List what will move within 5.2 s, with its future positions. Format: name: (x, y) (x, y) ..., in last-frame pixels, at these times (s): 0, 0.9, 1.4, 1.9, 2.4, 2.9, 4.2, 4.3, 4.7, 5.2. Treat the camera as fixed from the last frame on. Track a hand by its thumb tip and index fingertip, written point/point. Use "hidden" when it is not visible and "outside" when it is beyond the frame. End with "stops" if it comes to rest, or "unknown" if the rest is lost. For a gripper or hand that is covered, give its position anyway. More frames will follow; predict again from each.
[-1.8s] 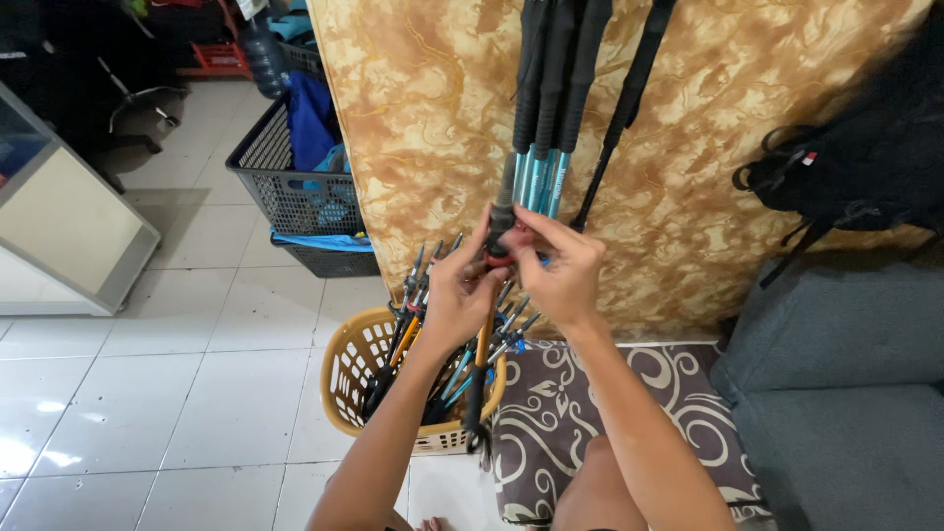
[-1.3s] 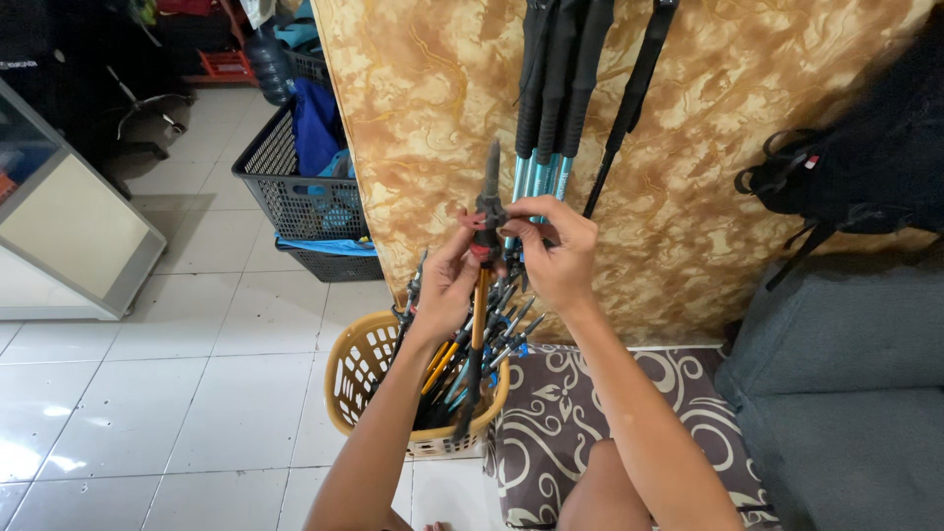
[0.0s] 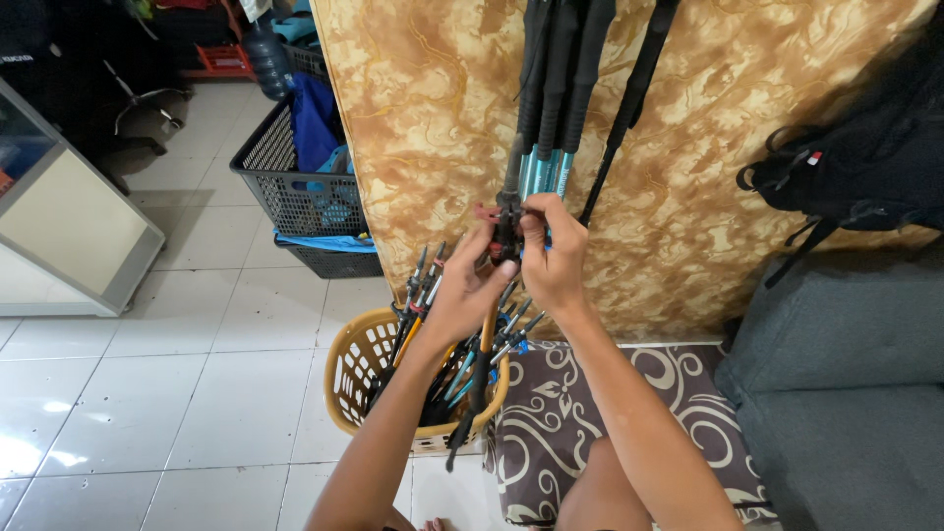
orange trekking pole with black grip and red locks: (488, 327) (488, 324) (488, 313) (484, 320) (489, 319) (491, 325) (445, 255) (441, 258) (453, 293) (491, 288)
left hand: (516, 262)/(506, 209) (504, 253)/(499, 213) (507, 266)/(502, 217) (508, 264)/(494, 207) (493, 256)/(507, 220) (501, 256)/(511, 217) (417, 227)/(309, 229) (438, 259)/(454, 236) (453, 304)/(450, 284) (487, 324)/(481, 298)
right hand: (534, 209)/(521, 213) (531, 207)/(522, 227) (532, 203)/(519, 220) (511, 222)/(509, 192) (528, 219)/(513, 189) (531, 218)/(505, 192) (466, 292)/(462, 276) (471, 286)/(465, 274) (458, 283)/(457, 286) (487, 240)/(498, 226)

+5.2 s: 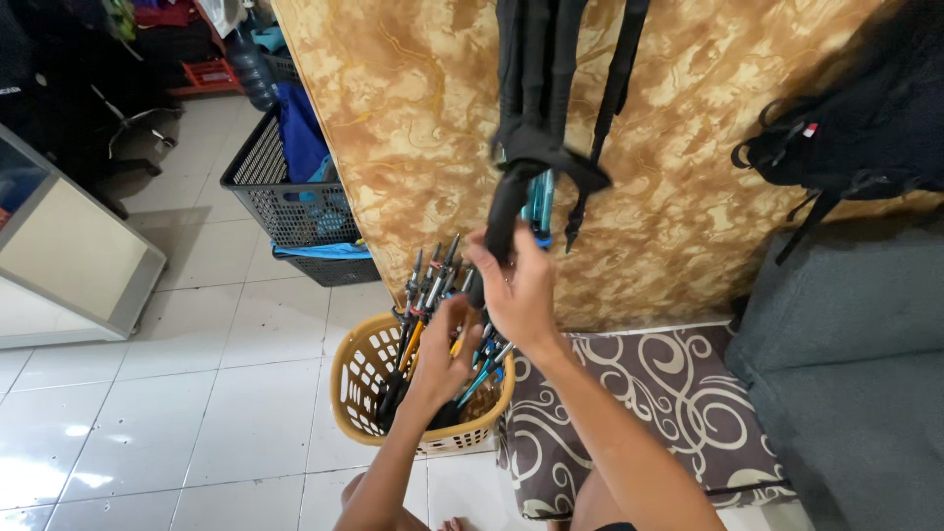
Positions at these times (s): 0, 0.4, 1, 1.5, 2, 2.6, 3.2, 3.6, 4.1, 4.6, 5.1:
orange trekking pole with black grip and red locks: (479, 292) (474, 354) (468, 345) (456, 312) (435, 206) (430, 143) (429, 165) (450, 180) stops
left hand: (481, 327)/(473, 301) (480, 311)/(457, 271) (479, 326)/(465, 286) (476, 288)/(464, 266) (450, 109)/(429, 83) (418, 57)/(405, 40) (425, 110)/(416, 95) (435, 251)/(427, 226) (445, 349)/(435, 338) (458, 353)/(451, 343) (456, 352)/(443, 327)
right hand: (470, 244)/(481, 229) (475, 240)/(485, 217) (526, 183)/(519, 168) (449, 146)/(448, 136) outside outside (397, 9)/outside (457, 212)/(456, 202) (458, 333)/(457, 319) (463, 314)/(465, 321) (458, 328)/(455, 332)

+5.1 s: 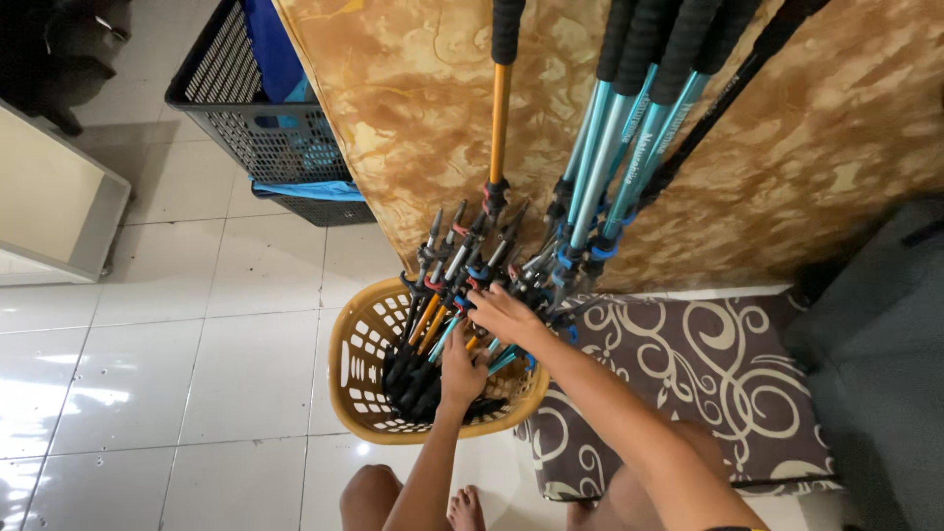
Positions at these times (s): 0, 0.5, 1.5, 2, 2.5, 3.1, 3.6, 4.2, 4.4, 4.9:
orange trekking pole with black grip and red locks: (474, 342) (457, 343) (484, 340) (568, 380) (568, 369) (575, 422) (584, 519) (581, 490) (576, 482) (575, 512)
left hand: (484, 348)/(467, 315) (471, 353)/(446, 319) (569, 337)/(585, 325) (623, 354)/(644, 307) (617, 340)/(591, 281) (590, 338)/(603, 286) (604, 364)/(593, 295) (594, 349)/(599, 285) (597, 353)/(591, 294) (595, 368)/(610, 318)
right hand: (486, 315)/(482, 321) (457, 315)/(460, 320) (625, 341)/(620, 326) (634, 353)/(651, 337) (609, 309)/(636, 259) (892, 157)/(836, 25) (727, 129)/(732, 103) (627, 262)/(629, 233) (626, 264)/(625, 243) (660, 240)/(632, 235)

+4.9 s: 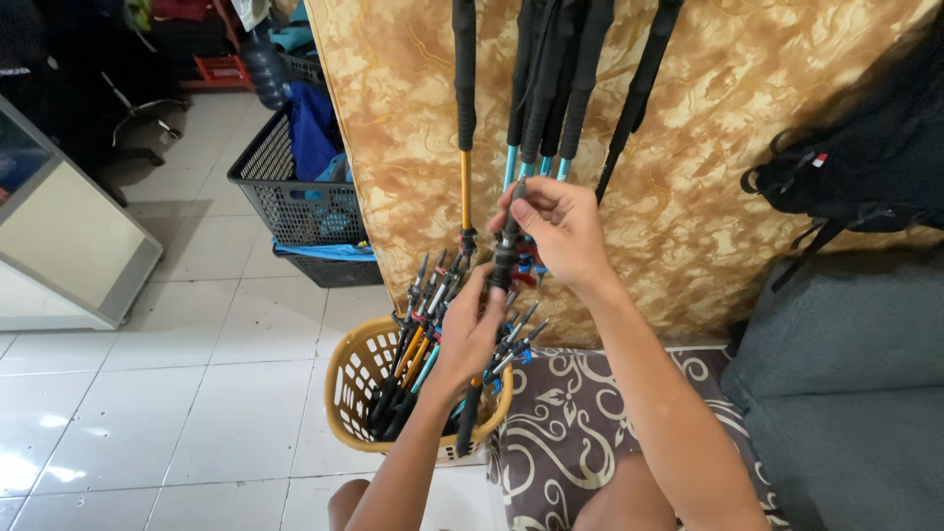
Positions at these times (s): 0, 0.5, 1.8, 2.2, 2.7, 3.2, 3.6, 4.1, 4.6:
orange trekking pole with black grip and red locks: (482, 354) (486, 350) (485, 351) (495, 340) (495, 344) (488, 355) (485, 363) (491, 347) (496, 352)
left hand: (498, 288)/(509, 268) (508, 287)/(510, 284) (505, 293)/(506, 273) (499, 280)/(513, 271) (514, 278)/(506, 257) (522, 283)/(506, 254) (515, 287)/(512, 250) (510, 276)/(507, 244) (523, 288)/(515, 249)
right hand: (502, 198)/(493, 199) (513, 210)/(507, 205) (508, 228)/(502, 224) (485, 213)/(482, 205) (491, 230)/(480, 207) (497, 216)/(490, 204) (502, 213)/(492, 204) (500, 209)/(492, 202) (507, 216)/(498, 210)

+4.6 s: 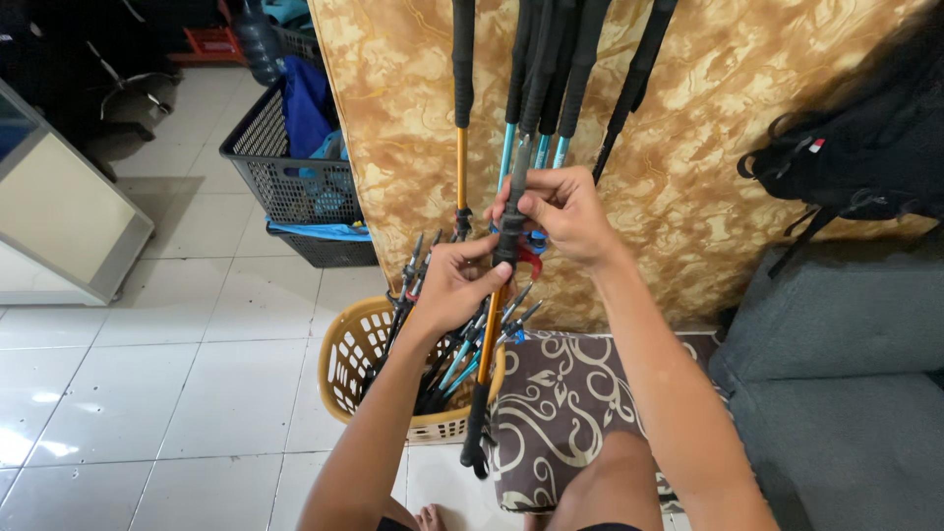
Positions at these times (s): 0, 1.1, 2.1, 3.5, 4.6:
orange trekking pole with black grip and red locks: (491, 332) (483, 307) (479, 313) (482, 308) (487, 314)
left hand: (520, 269)/(513, 229) (508, 244)/(490, 193) (491, 239)/(481, 225) (491, 238)/(470, 209) (489, 238)/(476, 220)
right hand: (505, 195)/(496, 189) (486, 205)/(490, 160) (513, 227)/(510, 227) (496, 234)/(501, 223) (502, 234)/(504, 227)

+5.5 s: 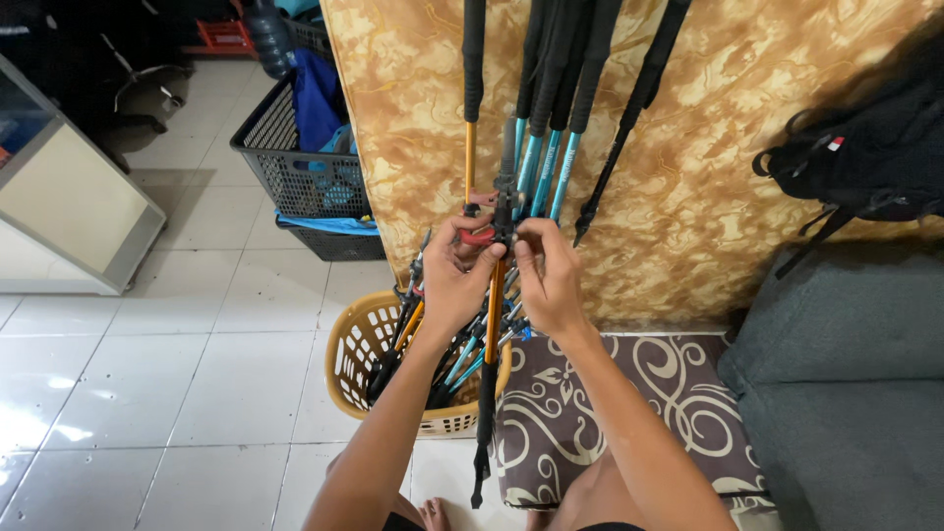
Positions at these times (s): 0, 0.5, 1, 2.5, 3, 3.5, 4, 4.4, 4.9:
orange trekking pole with black grip and red locks: (494, 313) (493, 316) (489, 315) (493, 321) (496, 322) (492, 319) (503, 324) (517, 314) (484, 308)
left hand: (497, 239)/(484, 221) (505, 244)/(489, 222) (507, 245)/(488, 225) (509, 237)/(496, 215) (503, 238)/(492, 219) (504, 240)/(488, 212) (516, 250)/(494, 197) (519, 254)/(526, 235) (518, 241)/(489, 207)
right hand: (524, 236)/(513, 237) (520, 236)/(510, 242) (524, 238)/(513, 244) (526, 229)/(514, 241) (523, 226)/(513, 239) (521, 230)/(512, 241) (528, 234)/(516, 244) (547, 262)/(553, 211) (527, 226)/(506, 220)

